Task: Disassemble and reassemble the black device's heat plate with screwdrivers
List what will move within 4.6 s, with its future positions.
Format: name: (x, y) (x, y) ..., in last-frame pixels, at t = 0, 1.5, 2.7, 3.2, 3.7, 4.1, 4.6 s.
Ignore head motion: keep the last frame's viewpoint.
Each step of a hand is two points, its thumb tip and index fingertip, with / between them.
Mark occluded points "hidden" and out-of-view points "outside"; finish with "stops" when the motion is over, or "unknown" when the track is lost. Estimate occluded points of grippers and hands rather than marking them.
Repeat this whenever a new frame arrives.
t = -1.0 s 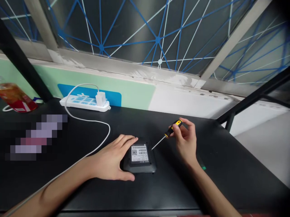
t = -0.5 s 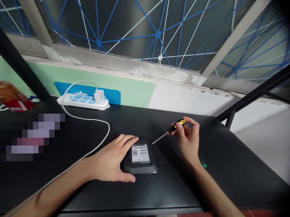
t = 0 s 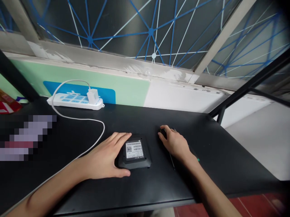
green and black screwdriver: (194, 154) (180, 156) hidden (169, 153) (179, 158) (178, 147) (174, 143)
left hand: (127, 172)/(131, 135) (125, 172)/(131, 135) (125, 173)/(130, 134) (124, 171)/(128, 134) (123, 173)/(127, 133) (122, 173)/(126, 133) (121, 173)/(127, 134)
right hand: (160, 132)/(160, 127) (192, 161)/(188, 150) unknown

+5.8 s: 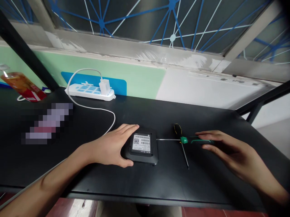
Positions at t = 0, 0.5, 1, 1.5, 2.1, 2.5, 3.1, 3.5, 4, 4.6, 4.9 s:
green and black screwdriver: (189, 140) (190, 141) (190, 140) (179, 134) (197, 144) (199, 142) (202, 138) (204, 136) stops
left hand: (129, 163)/(139, 126) (128, 162)/(141, 127) (129, 162)/(139, 126) (128, 163)/(138, 127) (130, 165)/(138, 125) (133, 165)/(140, 125) (136, 167)/(141, 127) (137, 163)/(143, 128) (135, 166)/(143, 129) (135, 166)/(142, 128) (135, 161)/(140, 124)
right hand: (202, 147)/(198, 139) (202, 146)/(199, 139) (205, 146)/(199, 136) (196, 138)/(185, 131) (210, 152)/(207, 143) unknown

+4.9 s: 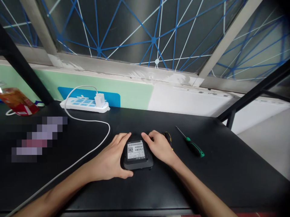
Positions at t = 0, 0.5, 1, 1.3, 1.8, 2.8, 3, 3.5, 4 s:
black device cover with label and heat plate: (136, 152) (137, 153) (136, 153) (135, 154) (137, 154) (151, 138) (148, 141) (146, 145) (150, 146)
black device base with green circuit board: hidden hidden hidden hidden hidden (117, 161) (103, 162) (105, 165) (105, 165)
left hand: (129, 172)/(133, 134) (128, 174)/(134, 138) (129, 176)/(134, 136) (129, 181)/(134, 136) (129, 174)/(134, 135) (117, 175)/(123, 137) (99, 176)/(109, 137) (136, 163)/(143, 128) (142, 165)/(154, 128)
right hand: (142, 131)/(149, 144) (146, 134)/(150, 140) (146, 177)/(143, 133) (144, 177)/(142, 135) (142, 180)/(141, 133) (152, 152)/(159, 121) (151, 155)/(157, 122) (149, 161)/(154, 123) (148, 167)/(160, 122)

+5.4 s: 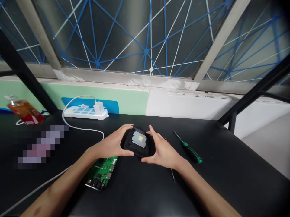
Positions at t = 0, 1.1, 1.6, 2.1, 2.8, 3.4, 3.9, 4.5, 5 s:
black and yellow screwdriver: (170, 162) (170, 162) (170, 162) (169, 153) (170, 152) (166, 137) (155, 141) (153, 142) (149, 146)
black device cover with label and heat plate: (139, 141) (138, 178) (142, 166) stops
left hand: (133, 155)/(135, 127) (126, 209)/(131, 157) (126, 208)/(128, 155) (126, 205)/(127, 150) (120, 185)/(122, 142) (135, 188)/(141, 145) (134, 192)/(137, 146) stops
right hand: (143, 161)/(150, 124) (152, 214)/(146, 151) (155, 151)/(157, 135) (159, 141)/(162, 133) (162, 141)/(162, 136) (165, 125)/(168, 115) (156, 133)/(164, 121) (156, 134)/(164, 122) (156, 137)/(161, 126)

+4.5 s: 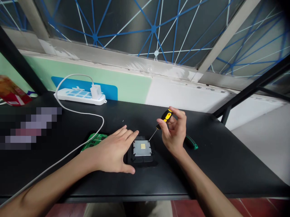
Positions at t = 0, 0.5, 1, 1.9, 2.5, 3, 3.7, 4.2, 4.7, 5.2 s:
right hand: (158, 120)/(168, 108) (158, 123)/(166, 111) (156, 123)/(165, 113) (157, 118)/(163, 111) (160, 124)/(164, 113) (164, 123)/(165, 110) (165, 123)/(168, 109) (156, 124)/(166, 111) (165, 124)/(167, 112) (164, 124)/(169, 109)

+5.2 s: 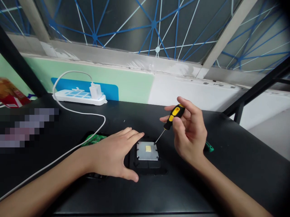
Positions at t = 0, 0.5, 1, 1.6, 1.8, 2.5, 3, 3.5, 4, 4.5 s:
black and yellow screwdriver: (169, 122) (170, 123) (170, 122) (171, 123) (171, 124) (173, 123) (175, 124) (172, 124) stops
right hand: (173, 119)/(178, 100) (170, 119)/(176, 103) (168, 119)/(176, 100) (170, 119)/(178, 103) (182, 118)/(180, 101) (179, 116)/(183, 98) (181, 115)/(186, 98) (177, 116)/(182, 100) (176, 117)/(181, 101) (173, 118)/(178, 105)

